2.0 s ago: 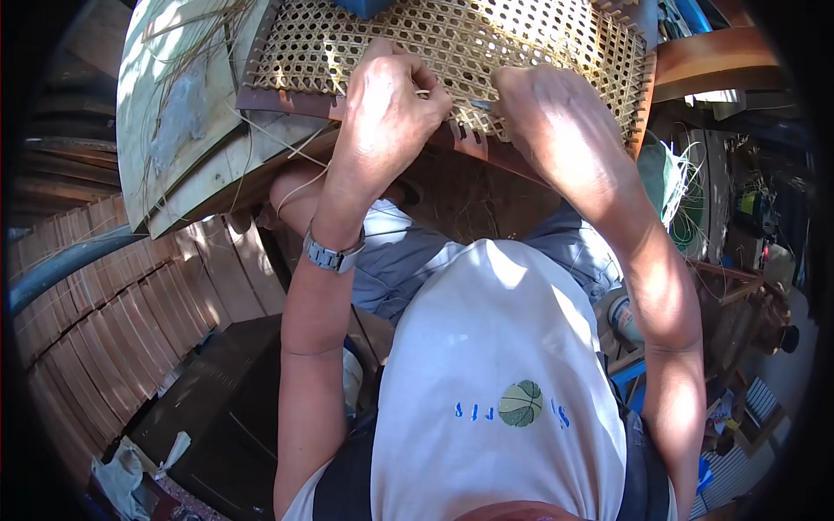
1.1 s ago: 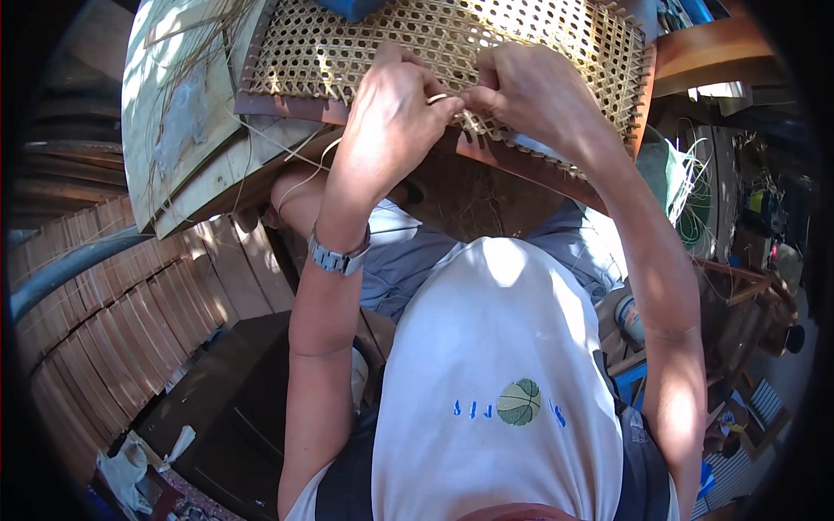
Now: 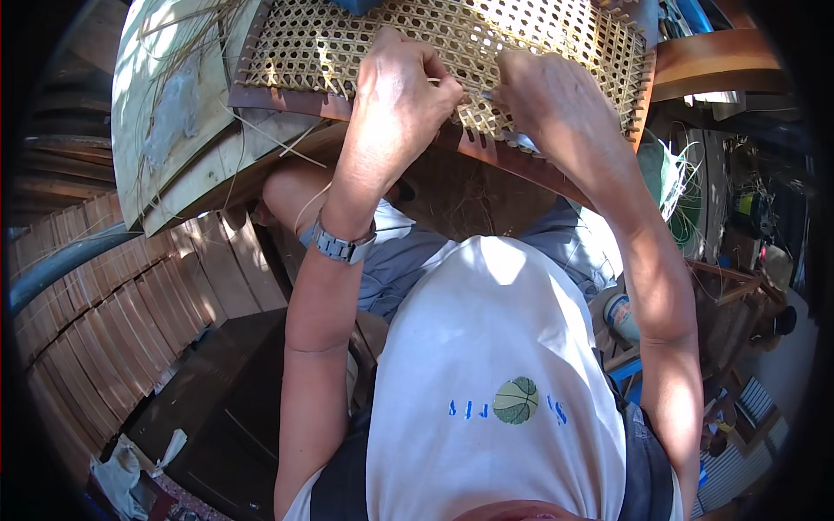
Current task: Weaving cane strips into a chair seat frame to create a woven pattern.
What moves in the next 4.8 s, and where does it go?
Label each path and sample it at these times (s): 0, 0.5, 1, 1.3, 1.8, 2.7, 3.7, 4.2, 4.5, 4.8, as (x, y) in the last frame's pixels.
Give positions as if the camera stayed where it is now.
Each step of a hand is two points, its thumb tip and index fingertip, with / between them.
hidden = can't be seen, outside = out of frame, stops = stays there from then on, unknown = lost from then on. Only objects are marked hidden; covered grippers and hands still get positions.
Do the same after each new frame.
small knife with dark handle: (487, 94) (504, 91) (521, 89) (505, 88) (510, 76) (519, 57) (651, 51) (487, 81) (486, 90) (482, 87)
long thin cane strip: (313, 199) (336, 178) (339, 178) (333, 181) (336, 182) (386, 132) (425, 110) (417, 122) (429, 109) (439, 105)
left hand: (449, 82)/(435, 79) (457, 92)/(449, 89) (496, 68)/(479, 69) (474, 74)/(456, 76) (490, 89)/(471, 86) (371, 139)/(361, 150) (389, 135)/(381, 137) (399, 142)/(401, 134) (415, 132)/(405, 118) (401, 142)/(398, 133)
right hand: (503, 96)/(521, 82) (490, 81)/(524, 79) (534, 95)/(557, 84) (509, 83)/(528, 72) (506, 71)/(532, 78) (514, 81)/(536, 77) (631, 57)/(646, 61) (440, 127)/(426, 102) (460, 104)/(455, 90) (463, 103)/(457, 91)

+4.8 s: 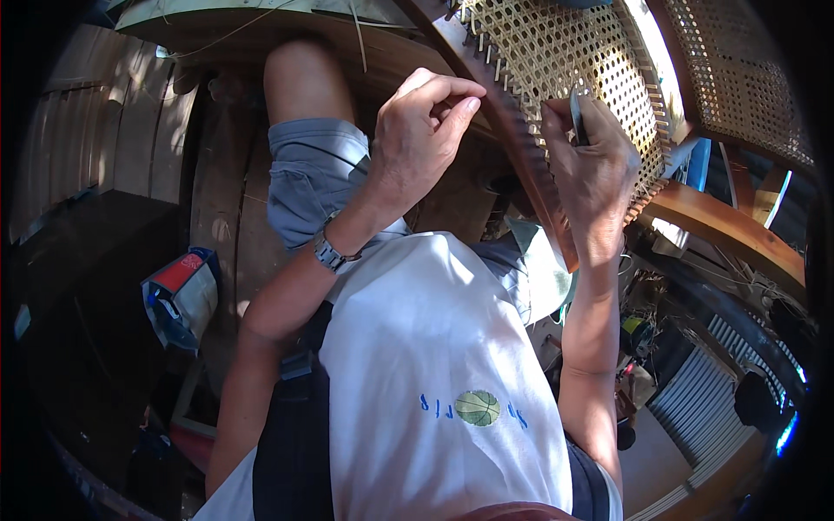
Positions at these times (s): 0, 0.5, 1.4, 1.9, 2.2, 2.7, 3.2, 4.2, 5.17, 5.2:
small knife with dark handle: (577, 120) (567, 116) (549, 99) (594, 130) (583, 134) (634, 176) (646, 189) (634, 234) (529, 89) (525, 90)
long thin cane strip: (532, 103) (527, 103) (511, 93) (548, 119) (551, 119) (588, 142) (585, 142) (589, 141) (496, 83) (493, 83)
left hand: (473, 103)/(474, 94) (480, 104)/(482, 94) (503, 104)/(509, 85) (492, 102)/(509, 97) (499, 102)/(516, 96) (485, 108)/(499, 91) (483, 125)/(501, 96) (502, 83)/(507, 75) (455, 120)/(492, 94) (454, 120)/(492, 95)
right hand: (552, 118)/(556, 106) (550, 117)/(558, 104) (525, 110)/(533, 94) (576, 139)/(591, 132) (573, 136)/(585, 132) (623, 174)/(632, 172) (627, 182)/(634, 191) (627, 208)/(621, 201) (517, 94)/(524, 78) (516, 95)/(524, 79)

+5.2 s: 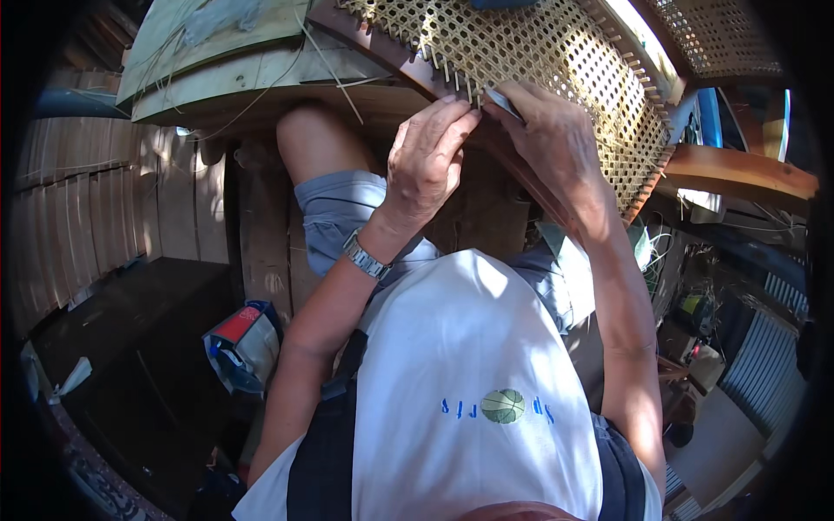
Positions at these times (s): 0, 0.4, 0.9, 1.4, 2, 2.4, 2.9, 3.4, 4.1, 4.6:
small knife with dark handle: (504, 104) (527, 114) (529, 114) (562, 131) (531, 122) (501, 115) hidden hidden hidden hidden
long thin cane strip: (480, 104) (492, 110) (499, 114) (536, 121) (578, 132) (604, 140) stops
left hand: (452, 149)/(475, 118) (458, 144)/(478, 119) (453, 148)/(480, 116) (459, 149)/(475, 119) (465, 138)/(472, 114) (479, 124)/(478, 105) (462, 111)/(459, 99) (457, 109)/(455, 99) (460, 151)/(454, 123) outside
right hand: (497, 111)/(500, 94) (504, 116)/(501, 98) (503, 110)/(505, 100) (522, 124)/(525, 109) (510, 117)/(518, 110) (505, 129)/(511, 114) (690, 177)/(694, 184) (696, 178)/(699, 184) (565, 262)/(592, 228) (563, 259)/(597, 229)

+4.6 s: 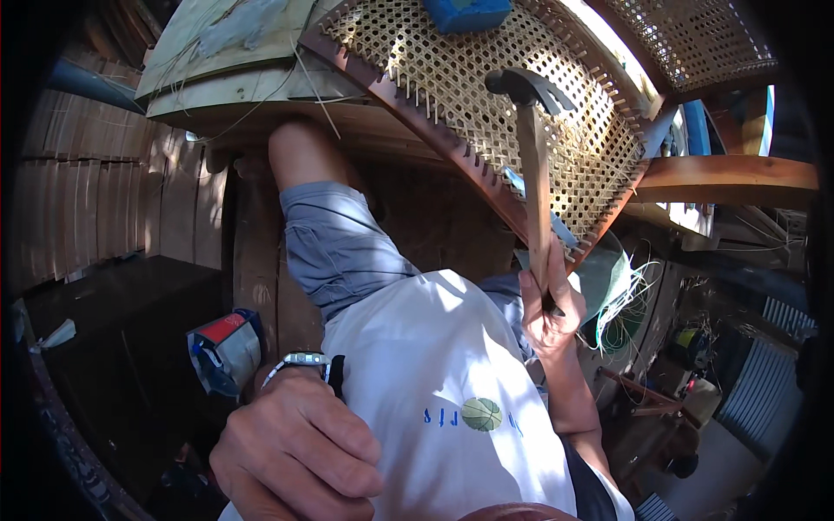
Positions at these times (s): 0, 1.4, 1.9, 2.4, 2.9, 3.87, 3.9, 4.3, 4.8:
small knife with dark handle: hidden hidden (567, 155) (581, 156) (506, 213) (449, 141) (447, 139) (478, 177) (454, 209)
long thin cane strip: (572, 153) (572, 153) (528, 140) (542, 142) (539, 119) stops
left hand: outside (402, 144)/(406, 127) (414, 162)/(450, 130) (418, 162)/(449, 129) (424, 94)/(436, 86) (444, 108)/(440, 105) (443, 107)/(440, 104) (446, 97)/(459, 87) (446, 111)/(462, 97)
right hand: (521, 266)/(551, 231) (681, 196)/(684, 199) (566, 149)/(567, 140) (571, 153)/(582, 156) (483, 191)/(486, 175) (443, 139)/(451, 120) (444, 139)/(452, 120) (448, 153)/(458, 124) (438, 208)/(445, 188)

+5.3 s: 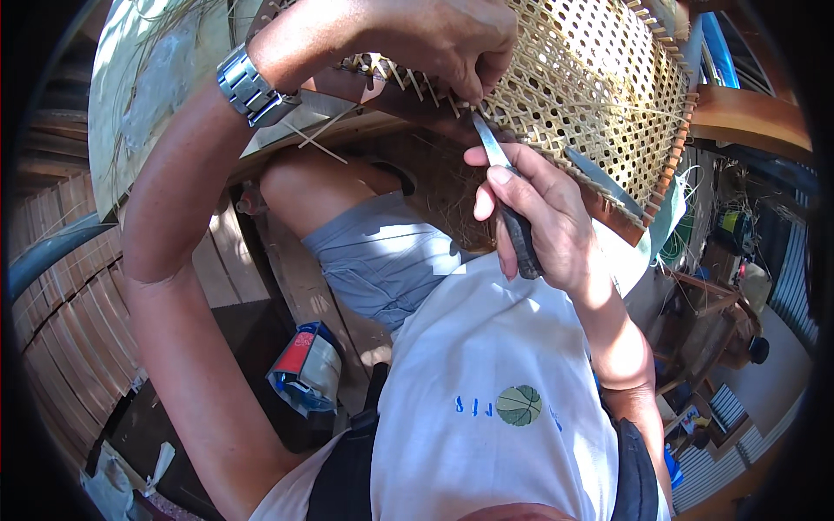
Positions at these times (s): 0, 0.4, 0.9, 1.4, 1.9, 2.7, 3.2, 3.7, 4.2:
small knife with dark handle: (506, 190) (510, 191) (504, 192) (540, 217) (667, 233) (677, 224) (670, 199) (613, 108) (594, 103)
long thin cane strip: (612, 107) (612, 107) (612, 107) (647, 121) (673, 134) (636, 275) (649, 275) (578, 199) (564, 161)
left hand: (474, 101)/(472, 74) (493, 109)/(490, 92) (482, 102)/(460, 67) (485, 99)/(468, 67) (632, 135)/(619, 117) (562, 267)/(551, 256) (515, 255)/(525, 255) (547, 76)/(528, 65) (552, 81)/(530, 76)
right hand: (501, 169)/(473, 160) (504, 169)/(474, 164) (497, 177)/(473, 166) (522, 242)/(511, 213) (663, 202)/(637, 183) (634, 230)/(629, 216) (665, 207)/(654, 190) (629, 108)/(636, 108) (607, 104)/(625, 101)

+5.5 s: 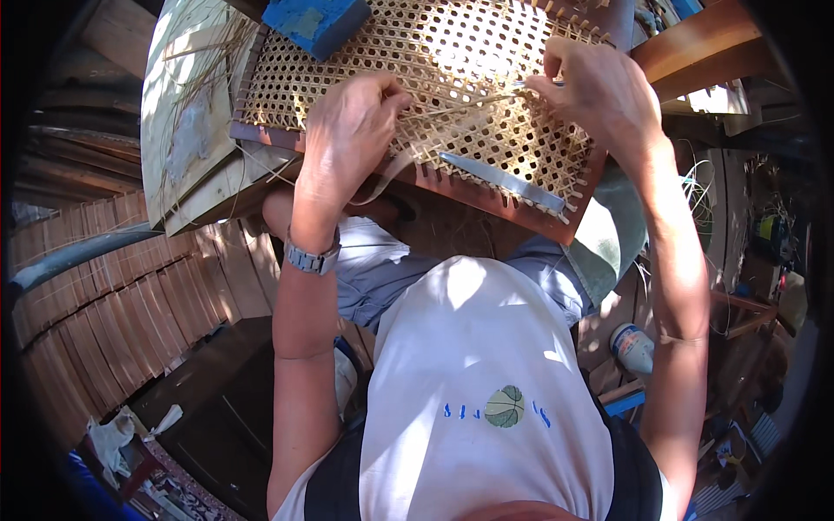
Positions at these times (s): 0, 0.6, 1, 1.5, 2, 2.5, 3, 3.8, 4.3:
small knife with dark handle: (520, 86) (493, 112) (488, 110) (508, 98) (528, 86) (543, 78) (557, 70) (646, 27) (509, 70)
long thin cane strip: (397, 167) (426, 152) (428, 159) (443, 147) (465, 182) (456, 177) (453, 197) (495, 101) (446, 123)
left hand: (405, 99)/(396, 100) (450, 92)/(434, 92) (443, 89)/(429, 94) (474, 102)/(448, 103) (502, 87)/(490, 94) (459, 85)/(439, 80) (456, 107)/(448, 94) (389, 132)/(380, 139) (411, 135)/(408, 135)
right hand: (527, 79)/(554, 73) (518, 105)/(524, 95) (517, 107)/(511, 88) (484, 89)/(519, 83) (543, 80)/(565, 81) (500, 93)/(514, 81) (562, 68)/(595, 69) (632, 37)/(644, 34) (509, 86)/(524, 76)

